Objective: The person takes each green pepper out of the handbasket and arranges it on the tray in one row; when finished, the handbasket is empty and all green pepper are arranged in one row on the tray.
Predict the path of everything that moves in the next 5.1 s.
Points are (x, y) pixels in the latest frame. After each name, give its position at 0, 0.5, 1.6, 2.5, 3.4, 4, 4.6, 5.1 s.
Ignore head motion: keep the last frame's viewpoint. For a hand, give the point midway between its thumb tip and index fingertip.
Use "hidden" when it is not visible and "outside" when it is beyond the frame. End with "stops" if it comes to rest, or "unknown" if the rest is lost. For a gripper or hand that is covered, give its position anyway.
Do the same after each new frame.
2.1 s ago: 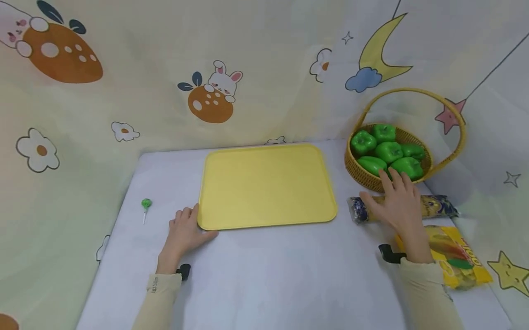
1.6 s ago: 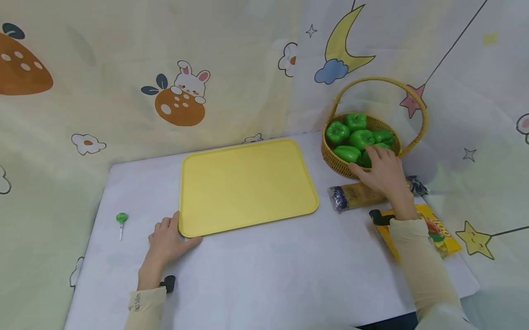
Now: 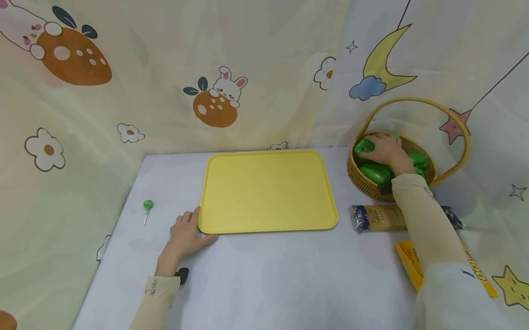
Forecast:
green bell pepper: (364, 148) (362, 149) (368, 141) (334, 150) (290, 176) (283, 178) (261, 178) (238, 177)
right hand: (365, 145) (365, 147) (370, 137) (335, 148) (291, 174) (282, 178) (259, 178) (236, 177)

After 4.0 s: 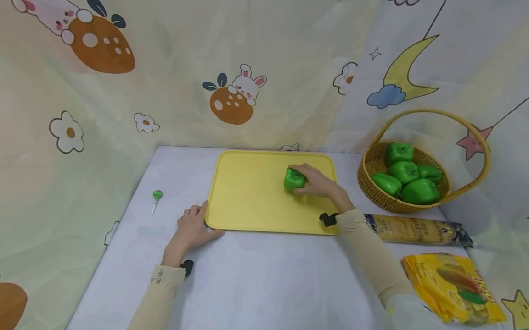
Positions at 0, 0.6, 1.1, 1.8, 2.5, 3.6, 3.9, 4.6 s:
green bell pepper: (294, 180) (272, 178) (250, 175) (229, 175) (219, 178) stops
right hand: (293, 179) (270, 178) (247, 175) (227, 177) (216, 178) (213, 177) (213, 177) (248, 158)

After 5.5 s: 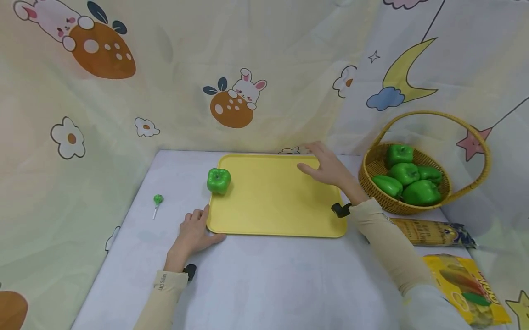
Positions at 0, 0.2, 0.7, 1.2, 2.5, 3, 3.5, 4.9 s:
green bell pepper: (400, 155) (400, 155) (400, 155) (400, 155) (399, 154) (398, 154) (395, 150) (355, 159)
right hand: (302, 155) (327, 146) (373, 136) (403, 138) (407, 152) (407, 150) (405, 144) (362, 156)

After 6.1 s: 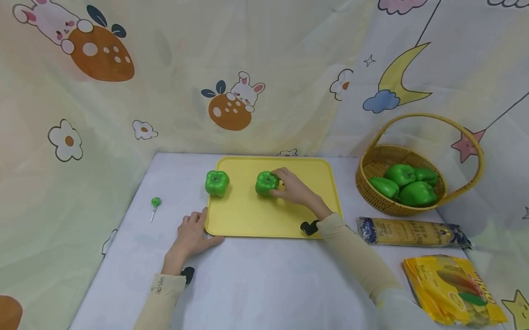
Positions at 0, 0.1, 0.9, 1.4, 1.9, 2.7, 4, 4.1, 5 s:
green bell pepper: (267, 183) (264, 184) (251, 185) (245, 185) (238, 184) stops
right hand: (272, 183) (269, 184) (255, 184) (249, 184) (242, 184) (243, 184) (277, 176) (281, 175) (323, 161)

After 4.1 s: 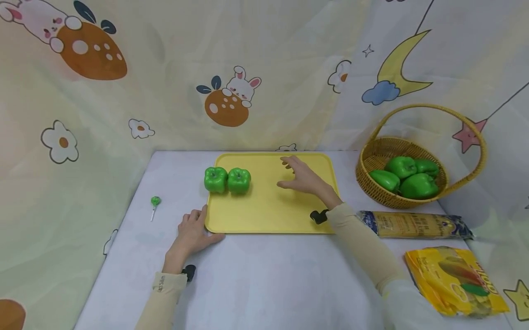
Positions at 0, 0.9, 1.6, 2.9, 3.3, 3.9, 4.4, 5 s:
green bell pepper: (401, 167) (401, 167) hidden (400, 166) (398, 165) (397, 165) (400, 157) (395, 150)
right hand: (280, 171) (322, 156) (372, 151) (404, 157) (404, 161) (404, 160) (405, 151) (400, 146)

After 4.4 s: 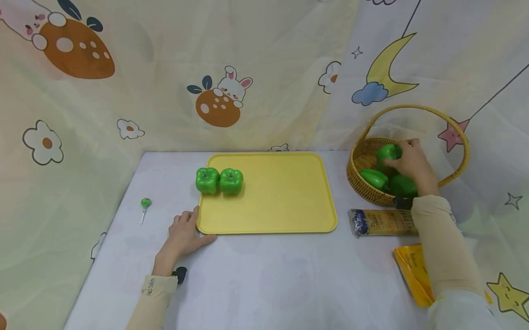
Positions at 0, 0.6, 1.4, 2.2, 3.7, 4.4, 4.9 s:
green bell pepper: (388, 157) (384, 149) (366, 154) (322, 167) (284, 183) (276, 182) (267, 181)
right hand: (393, 150) (388, 145) (369, 151) (323, 165) (288, 182) (276, 181) (266, 182)

